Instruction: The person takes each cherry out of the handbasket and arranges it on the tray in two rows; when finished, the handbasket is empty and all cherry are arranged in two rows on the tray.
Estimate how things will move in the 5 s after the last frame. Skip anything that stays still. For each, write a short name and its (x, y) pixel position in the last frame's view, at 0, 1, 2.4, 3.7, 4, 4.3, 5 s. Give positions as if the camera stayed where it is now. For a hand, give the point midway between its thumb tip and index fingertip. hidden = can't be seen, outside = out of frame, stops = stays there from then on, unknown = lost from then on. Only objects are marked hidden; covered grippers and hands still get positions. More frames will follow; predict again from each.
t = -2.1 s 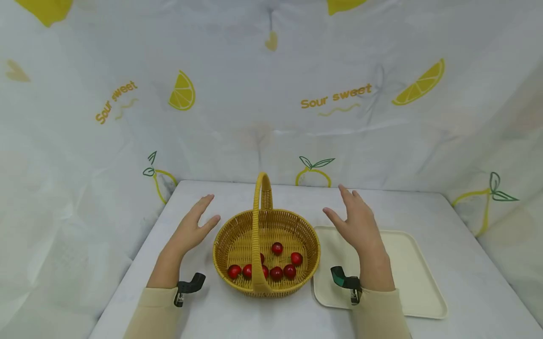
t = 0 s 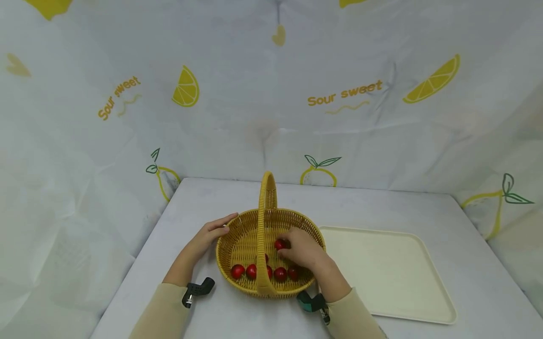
red cherry: (280, 245) (310, 218) (330, 230) (325, 232) stops
right hand: (283, 248) (314, 221) (334, 233) (342, 222) (339, 221) (331, 222) (295, 235)

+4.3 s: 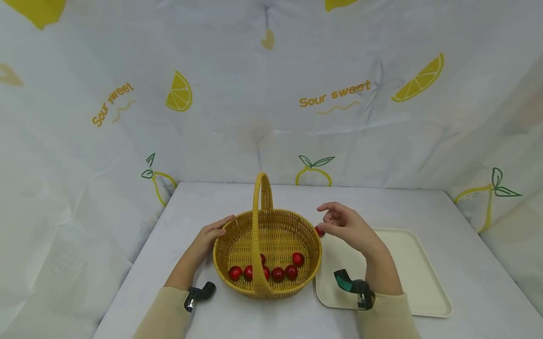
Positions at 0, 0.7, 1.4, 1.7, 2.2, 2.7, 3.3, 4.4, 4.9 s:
red cherry: (260, 259) (260, 259) hidden hidden hidden hidden hidden (263, 245) (280, 229)
right hand: (325, 221) (290, 234) (266, 250) (264, 252) (261, 263) (264, 263) (263, 264) (268, 249) (285, 234)

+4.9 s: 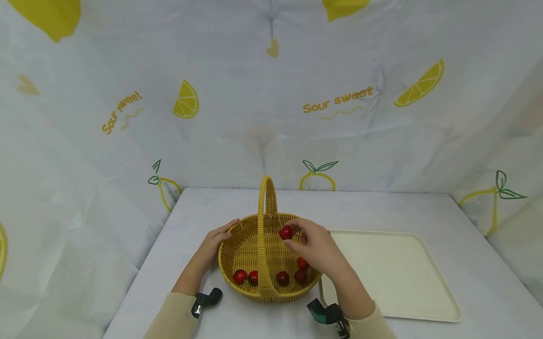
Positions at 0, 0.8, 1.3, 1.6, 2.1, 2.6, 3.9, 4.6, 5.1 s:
red cherry: (286, 233) (329, 217) (361, 215) (361, 220) (351, 231) (348, 236) stops
right hand: (291, 237) (337, 220) (368, 216) (367, 222) (358, 234) (355, 238) (351, 216) (321, 234) (291, 253)

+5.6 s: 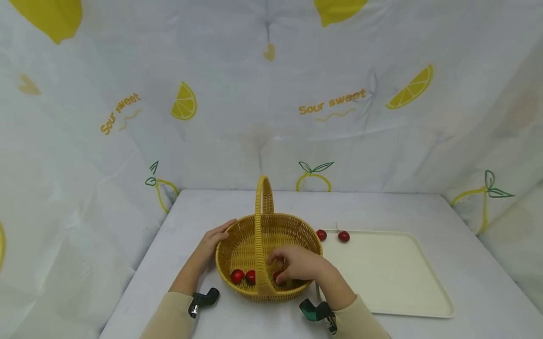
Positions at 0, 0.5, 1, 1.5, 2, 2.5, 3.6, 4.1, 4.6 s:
red cherry: (278, 277) (278, 275) (274, 264) (291, 243) (317, 230) (346, 221) (369, 234) (366, 240) (366, 242)
right hand: (278, 275) (281, 283) (277, 269) (298, 248) (324, 235) (355, 225) (377, 236) (374, 242) (375, 231)

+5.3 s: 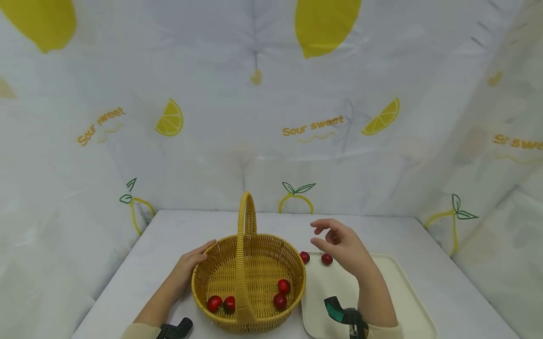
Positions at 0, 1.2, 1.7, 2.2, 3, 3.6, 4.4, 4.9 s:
red cherry: (230, 305) (230, 305) (230, 305) (229, 302) (253, 262) (288, 241) (329, 227) (351, 227)
right hand: (318, 236) (237, 288) (229, 309) (232, 308) (255, 265) (292, 245) (336, 229) (357, 226)

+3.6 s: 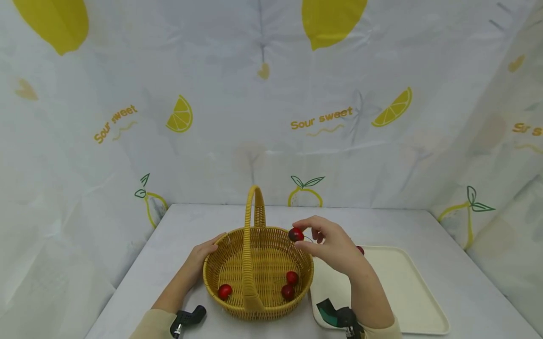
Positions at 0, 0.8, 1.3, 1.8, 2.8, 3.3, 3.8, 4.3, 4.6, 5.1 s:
red cherry: (296, 234) (337, 221) (359, 220) (371, 230) (379, 250) stops
right hand: (300, 238) (344, 222) (366, 220) (379, 231) (388, 251) (386, 239) (367, 218) (345, 217) (324, 222) (285, 234)

